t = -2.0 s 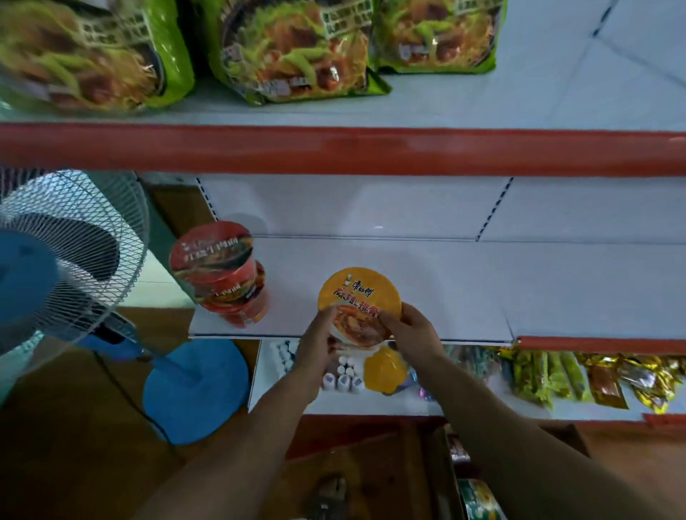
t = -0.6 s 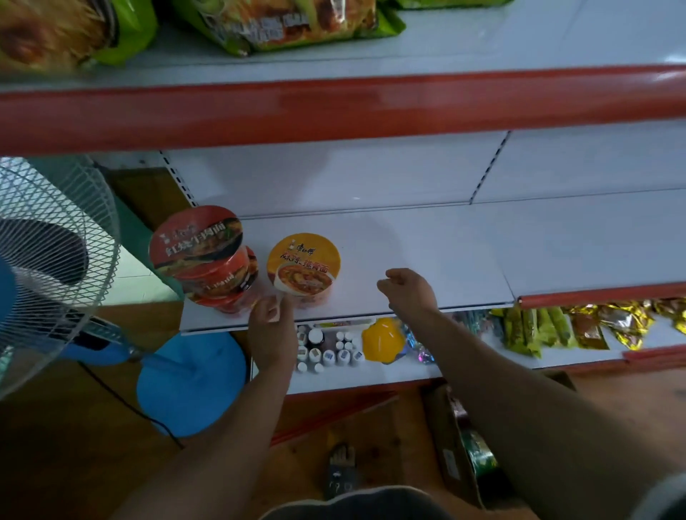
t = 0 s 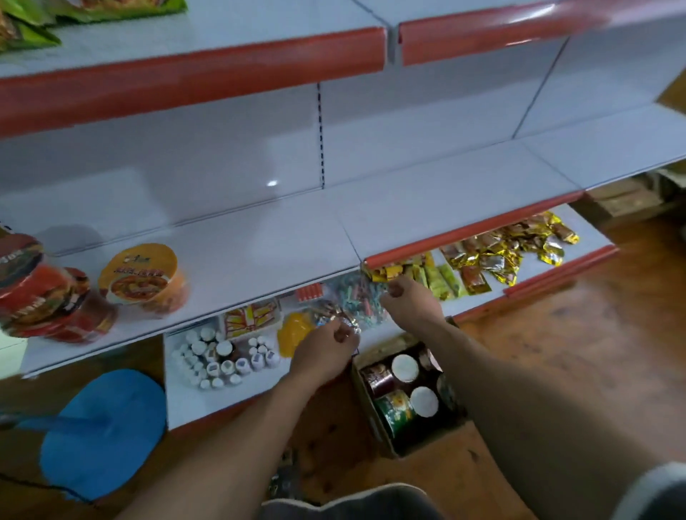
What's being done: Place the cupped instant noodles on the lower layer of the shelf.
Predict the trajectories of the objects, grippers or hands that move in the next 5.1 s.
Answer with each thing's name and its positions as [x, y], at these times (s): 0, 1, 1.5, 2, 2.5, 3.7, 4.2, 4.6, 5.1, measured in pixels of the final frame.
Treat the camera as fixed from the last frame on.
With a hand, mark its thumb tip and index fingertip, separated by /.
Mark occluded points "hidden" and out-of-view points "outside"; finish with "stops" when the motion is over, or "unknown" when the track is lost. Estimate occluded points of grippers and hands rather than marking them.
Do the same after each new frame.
small green noodle cup: [396, 410] [396, 410] [399, 404] [413, 398] [420, 368] [277, 267] [244, 258] [241, 254] [236, 254]
left hand: [359, 331]/[355, 336] [419, 392]/[416, 397] [399, 404]/[397, 407] [409, 394]/[405, 388] [410, 378]/[412, 355] [251, 282]/[260, 282] [216, 267]/[219, 260] [211, 259]/[214, 255] [258, 274]/[258, 267]
right hand: [381, 293]/[386, 285] [441, 384]/[443, 386] [414, 401]/[413, 395] [423, 395]/[429, 394] [428, 362]/[440, 357] [290, 252]/[301, 258] [258, 259]/[256, 256] [257, 256]/[260, 254] [324, 261]/[329, 256]

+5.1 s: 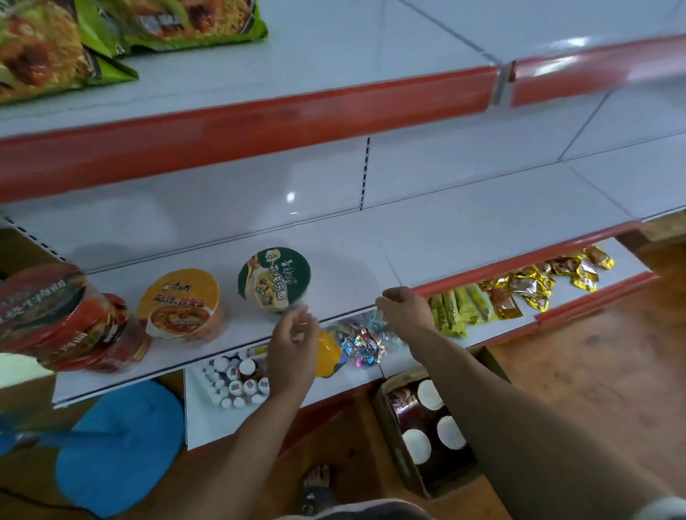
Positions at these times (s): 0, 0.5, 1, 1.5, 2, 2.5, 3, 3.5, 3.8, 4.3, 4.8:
large green and cream noodle bowl: [496, 421] [496, 421] [496, 421] [500, 415] [489, 417] [484, 427] [490, 388] [461, 345] [426, 320] [308, 256] [265, 256]
left hand: [312, 315]/[310, 306] [491, 411]/[483, 414] [489, 440]/[480, 442] [497, 421]/[491, 422] [485, 417]/[477, 410] [480, 413]/[471, 403] [478, 388]/[474, 378] [452, 358]/[440, 343] [415, 343]/[411, 326] [281, 271]/[285, 255] [232, 264]/[236, 255]
right hand: [379, 300]/[381, 293] [535, 378]/[532, 374] [531, 421]/[533, 423] [512, 426]/[515, 414] [497, 428]/[509, 409] [505, 418]/[512, 411] [520, 388]/[517, 388] [493, 343]/[489, 344] [459, 323]/[456, 326] [332, 249]/[338, 264] [280, 248]/[291, 264]

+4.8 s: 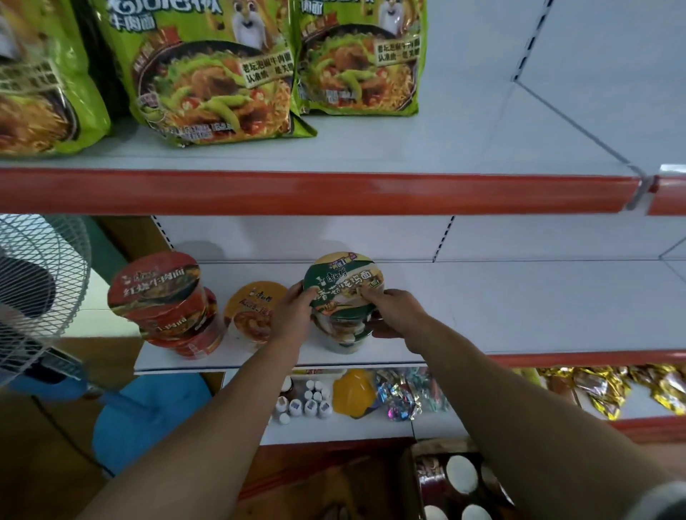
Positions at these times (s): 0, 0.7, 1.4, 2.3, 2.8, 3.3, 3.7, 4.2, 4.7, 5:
red noodle cup with yellow label: [494, 479] [494, 479] [494, 479] [494, 479] [507, 485] [504, 498] [520, 481] [537, 439] [468, 342] [419, 319]
left hand: [317, 290]/[322, 283] [353, 270]/[349, 256] [546, 478]/[543, 485] [516, 505]/[511, 513] [510, 482]/[496, 465] [511, 490]/[502, 484] [529, 473]/[524, 470] [545, 442]/[544, 433] [470, 349]/[467, 330] [416, 319]/[413, 311]
right hand: [362, 287]/[367, 302] [433, 304]/[434, 309] [601, 457]/[596, 447] [551, 506]/[555, 510] [526, 500]/[531, 505] [532, 508]/[534, 513] [554, 486]/[555, 491] [591, 449]/[594, 457] [528, 345]/[523, 353] [465, 321]/[460, 326]

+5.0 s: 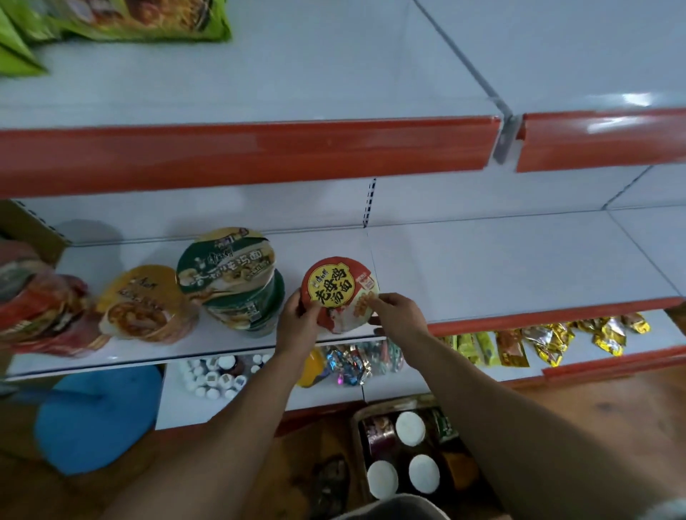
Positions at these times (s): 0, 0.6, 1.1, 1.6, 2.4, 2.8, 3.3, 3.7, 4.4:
red noodle cup with yellow label: [339, 294] [316, 294] stops
maroon noodle cup: [423, 473] [423, 473] [423, 473] [423, 473] [423, 470] [423, 473] [440, 462] [481, 432] [497, 331]
left hand: [318, 299]/[318, 289] [316, 324]/[304, 313] [433, 400]/[425, 390] [438, 479]/[426, 480] [421, 474]/[412, 460] [421, 470]/[412, 457] [437, 466]/[426, 452] [479, 430]/[466, 428] [522, 370]/[487, 342]
right hand: [370, 297]/[367, 303] [383, 299]/[388, 291] [480, 369]/[482, 353] [477, 462]/[480, 454] [430, 478]/[442, 468] [432, 476]/[441, 475] [458, 472]/[463, 463] [516, 455]/[514, 439] [546, 383]/[558, 358]

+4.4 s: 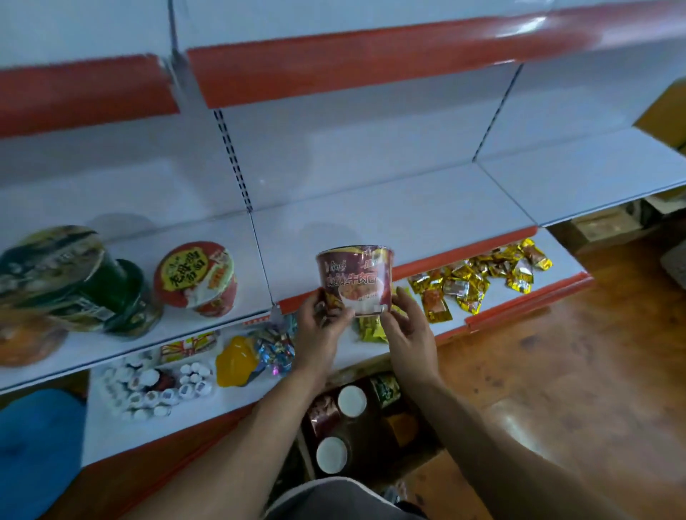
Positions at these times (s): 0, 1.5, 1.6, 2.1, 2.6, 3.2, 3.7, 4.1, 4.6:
maroon noodle cup: [355, 280] [290, 247] [293, 246] [294, 254] stops
left hand: [357, 306]/[336, 290] [287, 257]/[257, 252] [291, 259]/[262, 254] [285, 267]/[269, 267] [329, 345]/[325, 349] [334, 433]/[328, 432] [330, 417]/[324, 422] [317, 407]/[313, 413] [331, 412]/[324, 414]
right hand: [381, 313]/[386, 288] [320, 232]/[307, 240] [324, 235]/[311, 240] [337, 247]/[337, 255] [363, 296]/[364, 304] [364, 414]/[366, 415] [340, 434]/[343, 426] [343, 424]/[347, 421] [355, 413]/[361, 407]

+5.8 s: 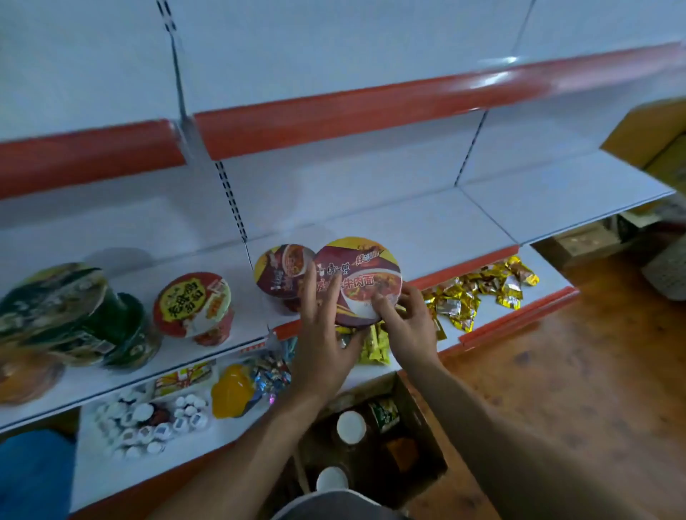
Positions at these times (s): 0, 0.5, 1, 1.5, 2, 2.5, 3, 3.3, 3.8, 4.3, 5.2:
maroon noodle cup: [357, 281] [282, 240] [281, 247] [274, 242] stops
maroon noodle cup: [332, 480] [332, 480] [332, 480] [332, 480] [332, 480] [332, 480] [336, 475] [335, 480] [349, 469] [367, 453] [415, 307]
left hand: [368, 322]/[335, 270] [283, 266]/[232, 220] [277, 270]/[238, 225] [289, 265]/[285, 242] [346, 376]/[339, 384] [338, 471]/[332, 470] [343, 461]/[325, 452] [341, 462]/[329, 467] [351, 449]/[345, 460] [364, 439]/[347, 452] [433, 340]/[384, 304]
right hand: [373, 291]/[383, 285] [292, 233]/[302, 235] [287, 236]/[298, 249] [335, 253]/[348, 250] [367, 325]/[380, 320] [366, 424]/[371, 430] [351, 468]/[358, 470] [343, 469]/[348, 481] [358, 460]/[364, 464] [389, 446]/[387, 442] [447, 319]/[439, 303]

